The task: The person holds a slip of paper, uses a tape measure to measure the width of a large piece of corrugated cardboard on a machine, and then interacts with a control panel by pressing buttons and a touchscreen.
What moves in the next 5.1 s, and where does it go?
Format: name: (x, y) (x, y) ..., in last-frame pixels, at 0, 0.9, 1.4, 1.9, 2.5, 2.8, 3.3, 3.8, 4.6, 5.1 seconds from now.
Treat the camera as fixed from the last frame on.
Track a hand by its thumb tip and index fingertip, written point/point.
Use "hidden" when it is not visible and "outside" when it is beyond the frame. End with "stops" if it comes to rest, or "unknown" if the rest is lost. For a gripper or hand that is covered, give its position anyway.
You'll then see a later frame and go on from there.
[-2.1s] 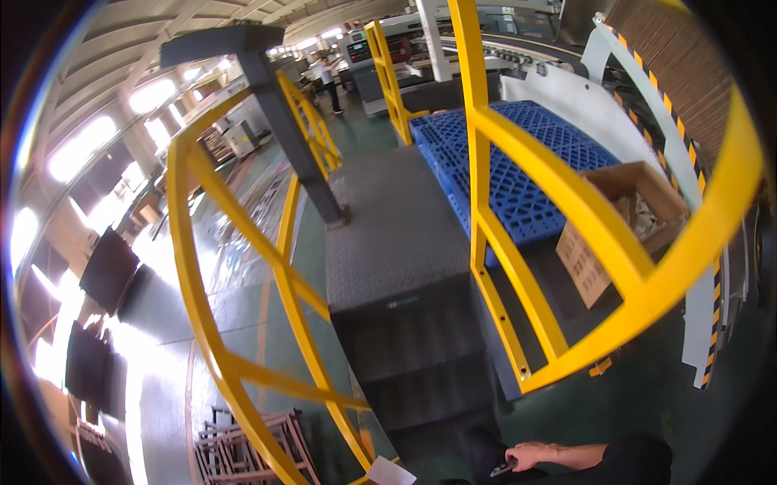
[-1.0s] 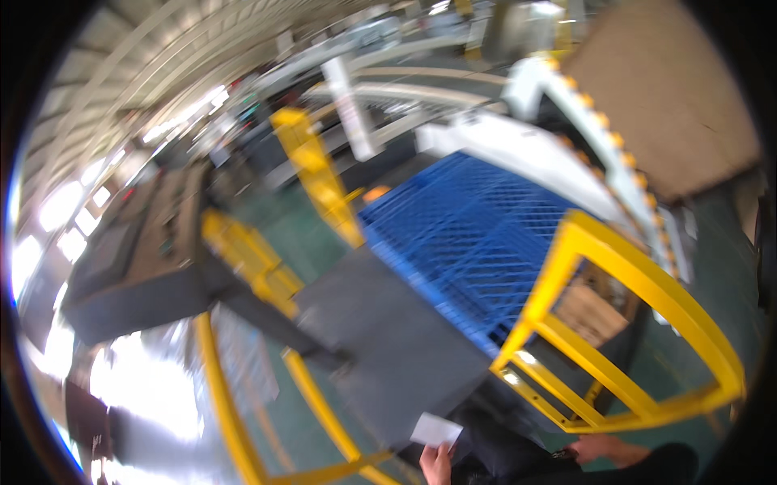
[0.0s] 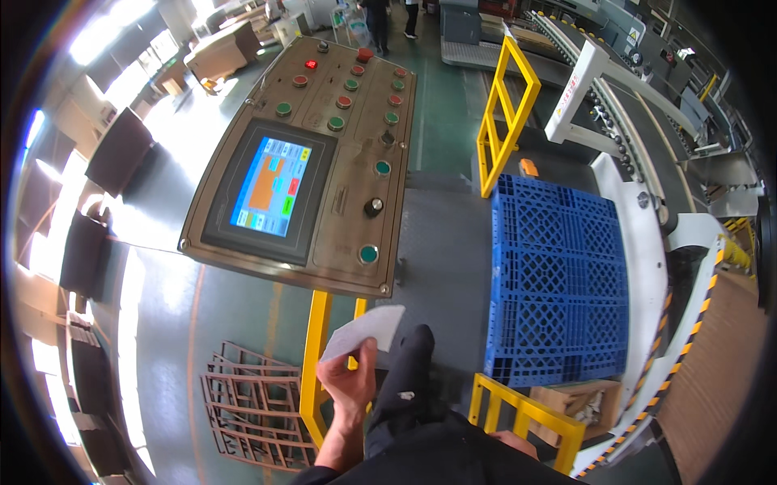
white paper slip: (364, 333) (344, 179) (344, 179) (344, 179) hidden hidden hidden hidden hidden hidden
left hand: (366, 342)/(364, 337) (375, 237)/(359, 264) (524, 170)/(509, 182) (470, 85)/(459, 84) (384, 97)/(371, 92) (378, 101)/(368, 99) (401, 95)/(396, 96) (454, 67)/(456, 68) (436, 54)/(435, 55) (430, 23)/(432, 25)
right hand: (491, 440)/(490, 435) (569, 328)/(562, 323) (561, 239)/(554, 238) (537, 109)/(534, 107) (528, 91)/(541, 87) (513, 60)/(524, 53) (514, 50)/(522, 45) (458, 64)/(460, 64) (446, 53)/(446, 55) (432, 24)/(429, 25)

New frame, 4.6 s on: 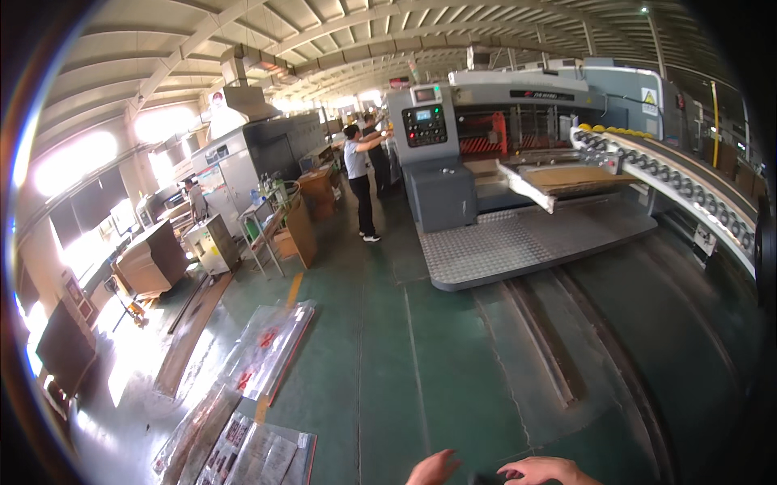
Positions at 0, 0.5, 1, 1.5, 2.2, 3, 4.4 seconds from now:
gray tape measure: (448, 170) (448, 170) (448, 170) (448, 170) (448, 170) (437, 167) (436, 291)
left hand: (457, 464)/(451, 456) (395, 279)/(405, 282) (387, 230)/(390, 234) (401, 221)/(402, 224) (432, 188)/(432, 186) (441, 170)/(441, 168) (442, 291)/(441, 298)
right hand: outside/(501, 477) (403, 290)/(395, 293) (433, 258)/(435, 259) (446, 279)/(449, 284) (425, 263)/(430, 266) (400, 226)/(401, 231) (437, 296)/(444, 301)

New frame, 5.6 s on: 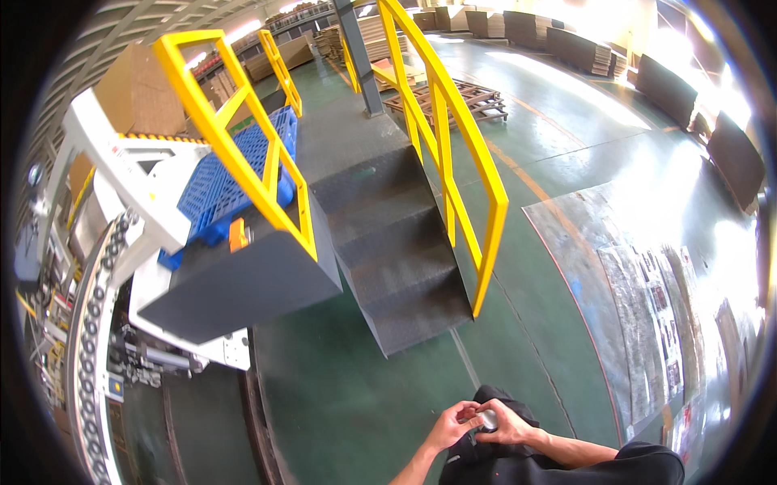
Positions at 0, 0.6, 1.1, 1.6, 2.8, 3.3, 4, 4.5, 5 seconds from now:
gray tape measure: (486, 420) (392, 216) (348, 130) (353, 59) (260, 12) (204, 27) (159, 71) (130, 82) (122, 78)
left hand: (481, 419)/(480, 408) (392, 222)/(395, 227) (350, 139)/(344, 149) (317, 64)/(317, 68) (214, 39)/(219, 41) (145, 53)/(152, 56) (117, 93)/(122, 95) (112, 107)/(115, 110) (110, 88)/(108, 84)
right hand: (479, 437)/(481, 411) (388, 219)/(390, 213) (339, 125)/(345, 127) (355, 69)/(359, 75) (266, 22)/(271, 25) (212, 38)/(215, 42) (160, 73)/(161, 75) (130, 84)/(130, 86) (124, 79)/(122, 84)

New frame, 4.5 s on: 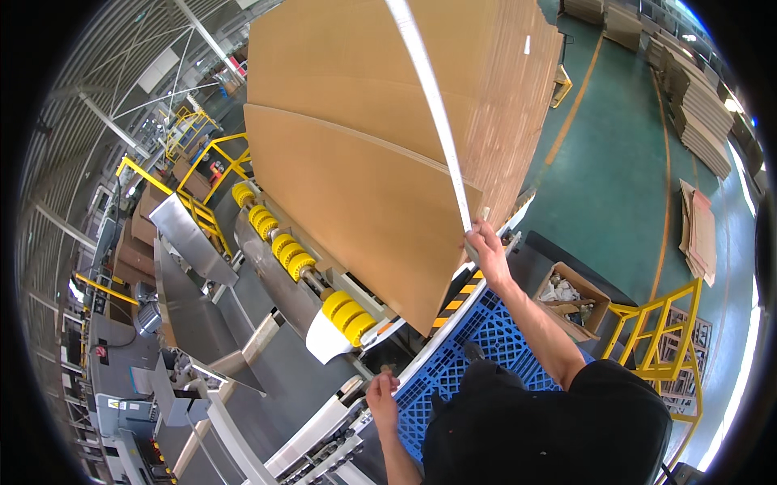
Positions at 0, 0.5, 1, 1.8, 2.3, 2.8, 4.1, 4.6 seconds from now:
gray tape measure: (474, 246) (454, 290) (453, 399) (477, 470) (506, 464) (466, 466) (352, 459) (336, 451)
large corrugated cardboard sheet: (364, 206) (364, 206) (355, 212) (342, 281) (354, 383) (336, 367) (305, 341) (298, 345)
left hand: (384, 374)/(392, 373) (382, 223)/(372, 178) (390, 229)/(387, 169) (340, 321)/(324, 308) outside (319, 447)/(324, 446) (222, 270)/(225, 276) (218, 273)/(219, 277)
right hand: (471, 234)/(468, 236) (456, 264)/(444, 262) (464, 384)/(455, 384) (487, 462)/(482, 460) (507, 459)/(503, 461) (466, 457)/(464, 459) (367, 451)/(366, 458) (342, 442)/(341, 449)

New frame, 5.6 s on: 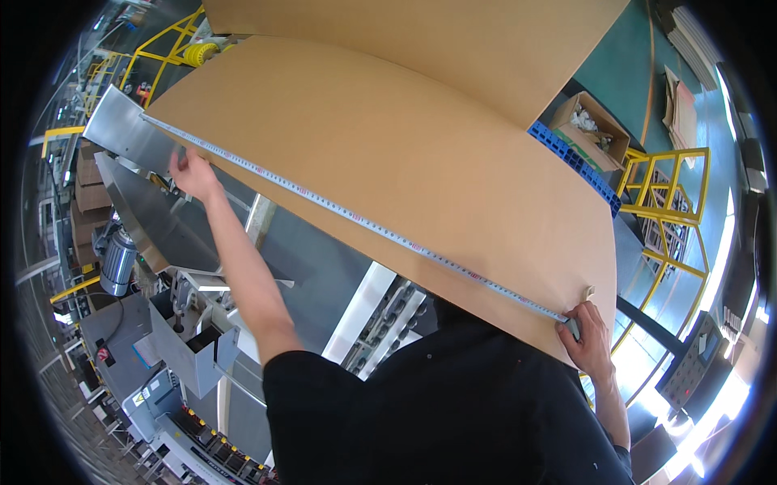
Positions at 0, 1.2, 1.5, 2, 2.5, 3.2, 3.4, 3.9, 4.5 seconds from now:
gray tape measure: (574, 327) (570, 349) (570, 349) (569, 351) (568, 351) (570, 342) (574, 333) (594, 321) (627, 328)
large corrugated cardboard sheet: (401, 170) (359, 171) (352, 167) (351, 166) (354, 164) (381, 163) stops
left hand: (194, 150)/(177, 158) (278, 207)/(279, 187) (277, 206)/(280, 188) (275, 206)/(279, 187) (273, 207)/(277, 187) (263, 218)/(259, 209) (293, 204)/(293, 193) (353, 139)/(364, 128) (401, 170)/(409, 152)
right hand: (562, 327)/(571, 321) (562, 351)/(567, 341) (562, 351)/(567, 341) (562, 353)/(566, 344) (560, 354)/(564, 345) (563, 345)/(565, 338) (563, 337)/(567, 325) (585, 332)/(592, 313) (623, 339)/(626, 306)

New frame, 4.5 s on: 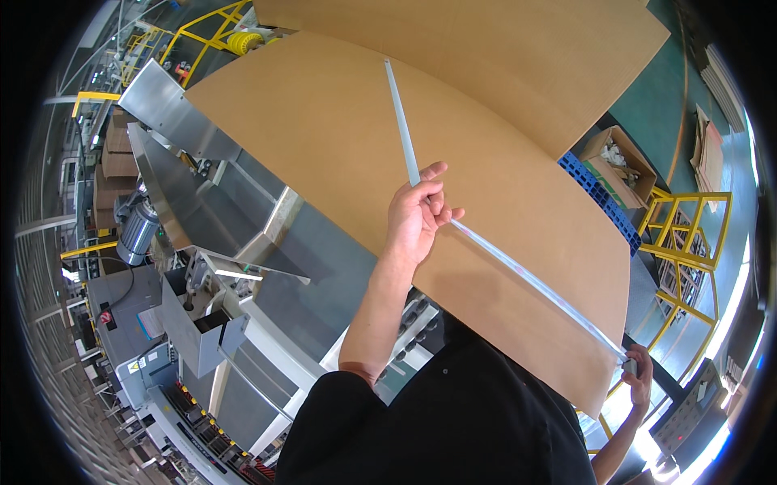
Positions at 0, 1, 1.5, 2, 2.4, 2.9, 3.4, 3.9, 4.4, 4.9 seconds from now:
gray tape measure: (630, 367) (574, 346) (587, 348) (592, 342) (589, 335) (590, 329) (598, 341) (611, 341) (710, 424) (677, 341)
large corrugated cardboard sheet: (437, 182) (437, 182) (437, 182) (437, 182) (437, 182) (437, 182) (437, 182) (490, 197) (611, 179) (612, 81)
left hand: (436, 185)/(445, 169) (517, 302)/(510, 253) (502, 274)/(487, 223) (503, 269)/(493, 208) (492, 239)/(489, 204) (484, 231)/(505, 214) (490, 278)/(492, 266) (397, 243)/(390, 221) (543, 58)/(491, 37) (625, 189)/(611, 177)
right hand: (624, 379)/(632, 347) (563, 353)/(576, 304) (580, 357)/(588, 311) (583, 352)/(591, 310) (582, 344)/(588, 302) (581, 338)/(593, 293) (587, 349)/(623, 293) (605, 350)/(633, 297) (715, 427)/(729, 394) (690, 333)/(685, 318)

